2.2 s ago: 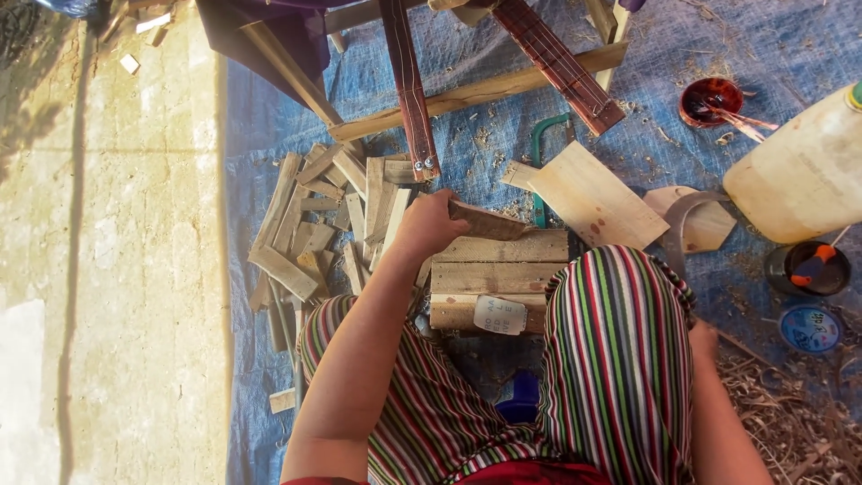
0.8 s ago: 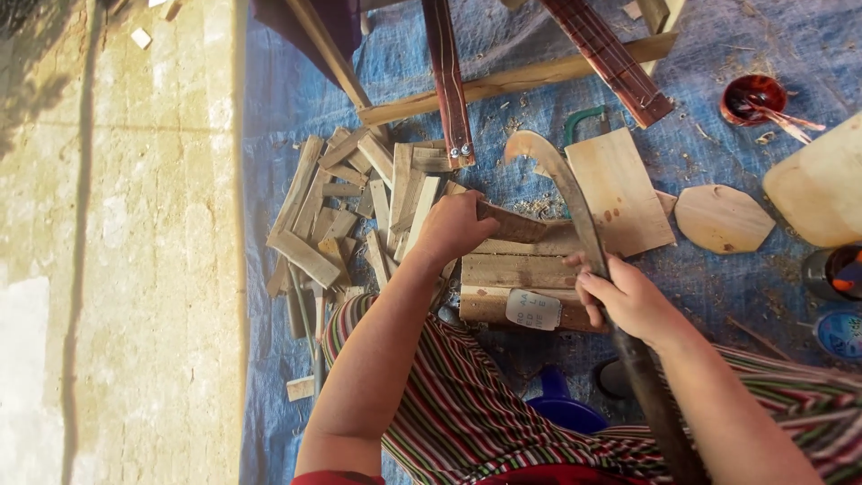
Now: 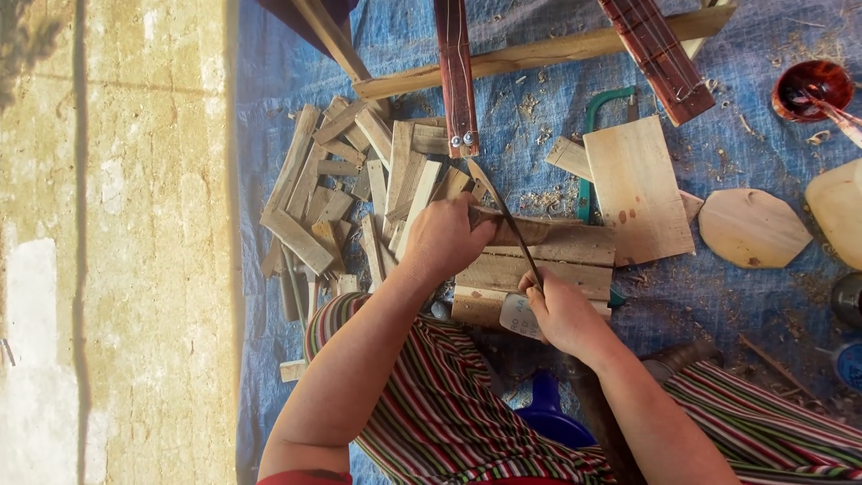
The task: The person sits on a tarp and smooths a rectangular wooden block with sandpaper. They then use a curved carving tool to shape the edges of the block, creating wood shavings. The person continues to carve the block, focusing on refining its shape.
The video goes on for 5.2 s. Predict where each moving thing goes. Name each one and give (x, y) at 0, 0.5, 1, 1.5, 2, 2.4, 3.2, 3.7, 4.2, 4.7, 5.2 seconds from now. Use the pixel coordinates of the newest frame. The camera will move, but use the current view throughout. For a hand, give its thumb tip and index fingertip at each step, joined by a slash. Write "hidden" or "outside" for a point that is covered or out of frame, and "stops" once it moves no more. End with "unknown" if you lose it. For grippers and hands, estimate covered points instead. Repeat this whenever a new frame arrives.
rectangular wooden block: (504, 228) (499, 229) (501, 232) (498, 232) (496, 233) (492, 225) (486, 227) (485, 226) (492, 233) stops
long-handled curved carving knife: (550, 303) (555, 308) (553, 309) (549, 313) (552, 310) (550, 302) (572, 315) (572, 307) (549, 327) (552, 327) (549, 334)
left hand: (489, 229)/(474, 213) (486, 231)/(472, 217) (491, 233)/(474, 217) (481, 231)/(466, 217) (471, 225)/(457, 214) (472, 222)/(458, 214) (473, 223)/(454, 216) (463, 221)/(454, 213) (461, 241)/(457, 219) stops
right hand: (533, 291)/(524, 296) (536, 293)/(528, 296) (534, 291)/(527, 296) (530, 292)/(523, 297) (534, 290)/(531, 296) (540, 283)/(534, 285) (556, 293)/(557, 296) (555, 291)/(560, 288) (528, 308)/(519, 304) (527, 308)/(516, 304) (528, 311)/(513, 309)

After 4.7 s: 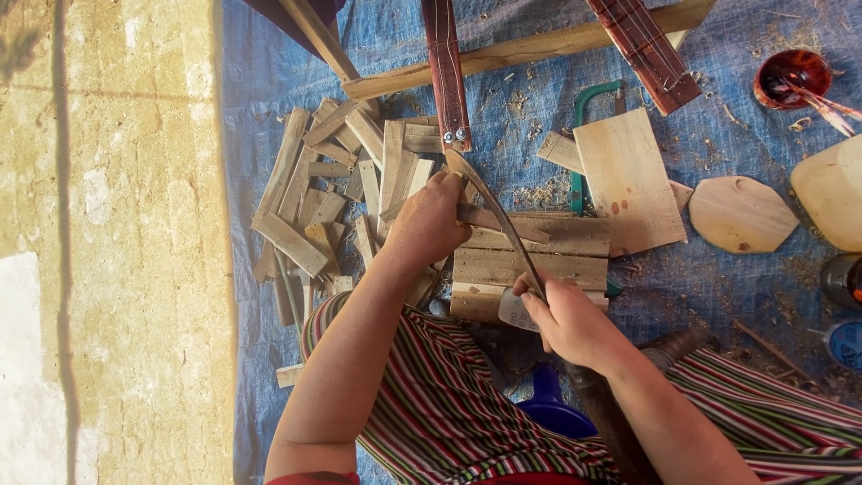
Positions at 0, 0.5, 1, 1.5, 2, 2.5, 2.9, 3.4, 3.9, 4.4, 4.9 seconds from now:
rectangular wooden block: (490, 220) (489, 222) (490, 221) (491, 220) (494, 220) (493, 213) (489, 218) (479, 213) (473, 199) (511, 223) (507, 220)
long-handled curved carving knife: (554, 310) (551, 317) (541, 306) (543, 303) (544, 301) (543, 298) (555, 299) (546, 302) (594, 292) (548, 306) (537, 310)
left hand: (462, 228)/(458, 208) (458, 230)/(454, 209) (457, 228)/(453, 209) (451, 226)/(447, 209) (479, 222)/(446, 209) (461, 201)/(436, 201) (463, 208)/(436, 203) (442, 204)/(418, 205) (425, 192)/(406, 192) (487, 240)/(469, 213) (478, 242)/(464, 211)
right hand: (528, 292)/(516, 290) (528, 295)/(513, 294) (524, 291)/(516, 292) (523, 290)/(517, 293) (524, 283)/(517, 284) (526, 282)/(522, 281) (535, 280)/(538, 278) (533, 285)/(535, 277) (571, 275)/(561, 278) (529, 286)/(519, 276) (524, 291)/(513, 287)

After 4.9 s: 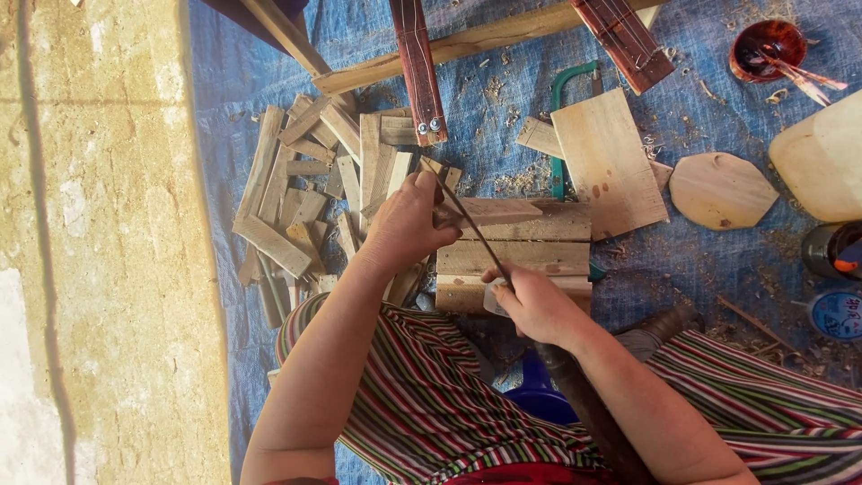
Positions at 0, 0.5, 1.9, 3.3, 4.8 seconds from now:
long-handled curved carving knife: (520, 300) (533, 294) (529, 297) (555, 285) (555, 280)
left hand: (455, 235)/(440, 205) (466, 238)/(445, 195) (453, 216)/(444, 189) (461, 221)/(452, 196) (462, 227)/(454, 200)
right hand: (505, 282)/(495, 278) (514, 275)/(508, 273) (507, 281)/(501, 280) (531, 264)/(536, 271) (530, 261)/(527, 266)

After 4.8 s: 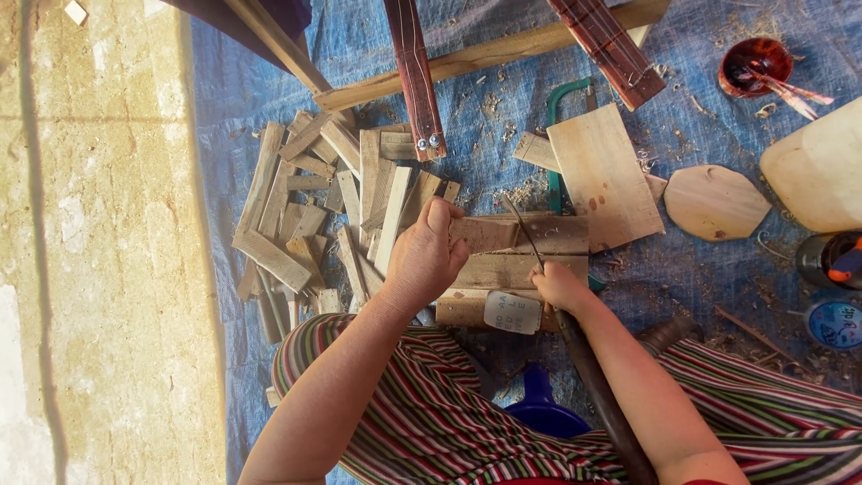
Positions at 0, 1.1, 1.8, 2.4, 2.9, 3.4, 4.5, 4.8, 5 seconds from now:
long-handled curved carving knife: (555, 294) (558, 294) (545, 298) (548, 318) (547, 311) (540, 308) (534, 308) (542, 294) (544, 297)
right hand: (530, 276)/(527, 280) (533, 275)/(533, 279) (525, 283)/(511, 285) (516, 300)/(504, 309) (516, 288)/(507, 299) (512, 290)/(501, 297) (512, 293)/(501, 299) (523, 278)/(524, 279) (526, 281)/(528, 284)

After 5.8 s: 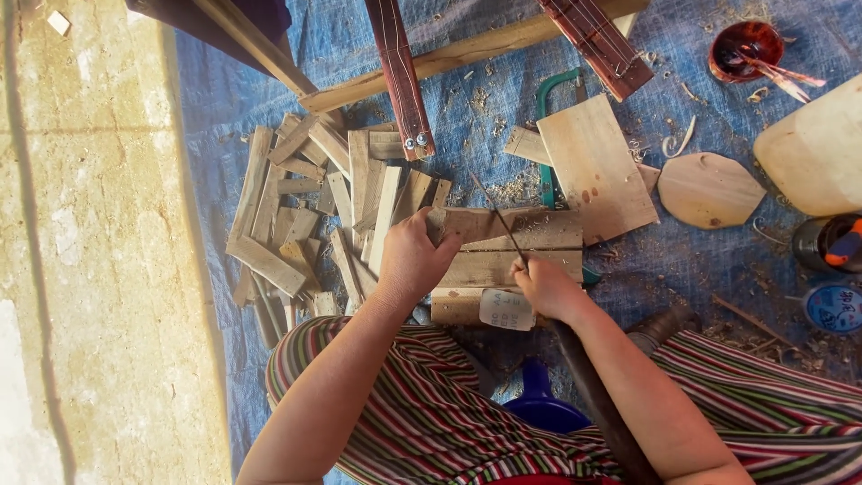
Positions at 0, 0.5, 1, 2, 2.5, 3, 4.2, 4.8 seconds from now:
rectangular wooden block: (470, 225) (461, 229) (460, 229) (457, 236) (452, 241) (464, 245) (476, 239) (475, 241)
long-handled curved carving knife: (539, 288) (543, 287) (540, 285) (531, 300) (527, 301) (517, 315) (516, 319) (512, 321)
left hand: (458, 239)/(437, 219) (451, 243)/(434, 231) (446, 240)/(427, 236) (427, 250)/(422, 231) (418, 251)/(409, 226) (460, 263)/(415, 232) (463, 268)/(427, 231) (457, 269)/(423, 236)
right hand: (520, 277)/(519, 281) (520, 274)/(515, 279) (520, 271)/(515, 273) (510, 281)/(506, 288) (506, 290)/(503, 295) (493, 301)/(491, 305) (492, 304)/(489, 306) (486, 310)/(483, 317)

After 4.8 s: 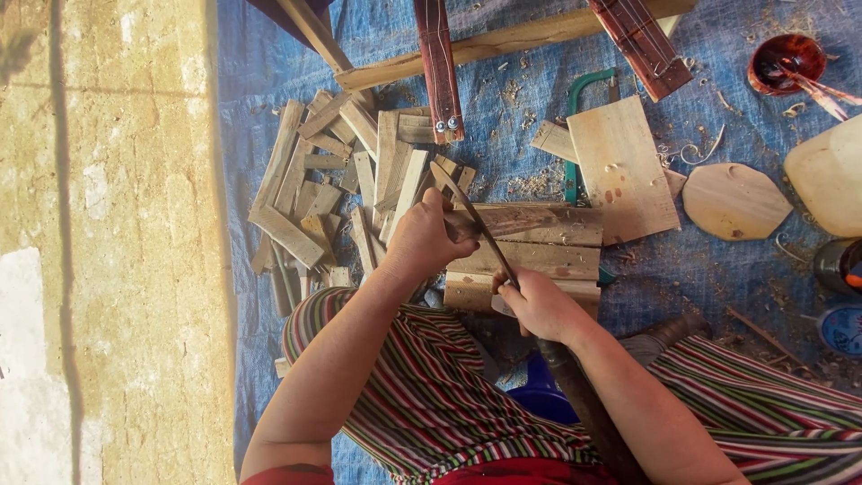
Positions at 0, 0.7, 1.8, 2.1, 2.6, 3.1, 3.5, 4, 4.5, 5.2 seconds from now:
long-handled curved carving knife: (528, 302) (526, 309) (536, 298) (544, 292) (544, 291) (522, 306) (529, 297) (521, 311) (521, 298) (570, 278)
left hand: (478, 246)/(447, 212) (479, 252)/(445, 217) (469, 256)/(453, 209) (466, 254)/(450, 209) (461, 226)/(430, 199) (459, 225)/(427, 205) (463, 225)/(431, 203) (465, 230)/(428, 208) (468, 224)/(434, 204) (462, 206)/(435, 204)
right hand: (503, 288)/(499, 295) (506, 288)/(501, 290) (513, 283)/(508, 286) (524, 279)/(520, 284) (524, 277)/(521, 282) (499, 293)/(499, 290) (508, 285)/(504, 291) (505, 296)/(502, 292) (512, 280)/(512, 289) (540, 269)/(540, 280)

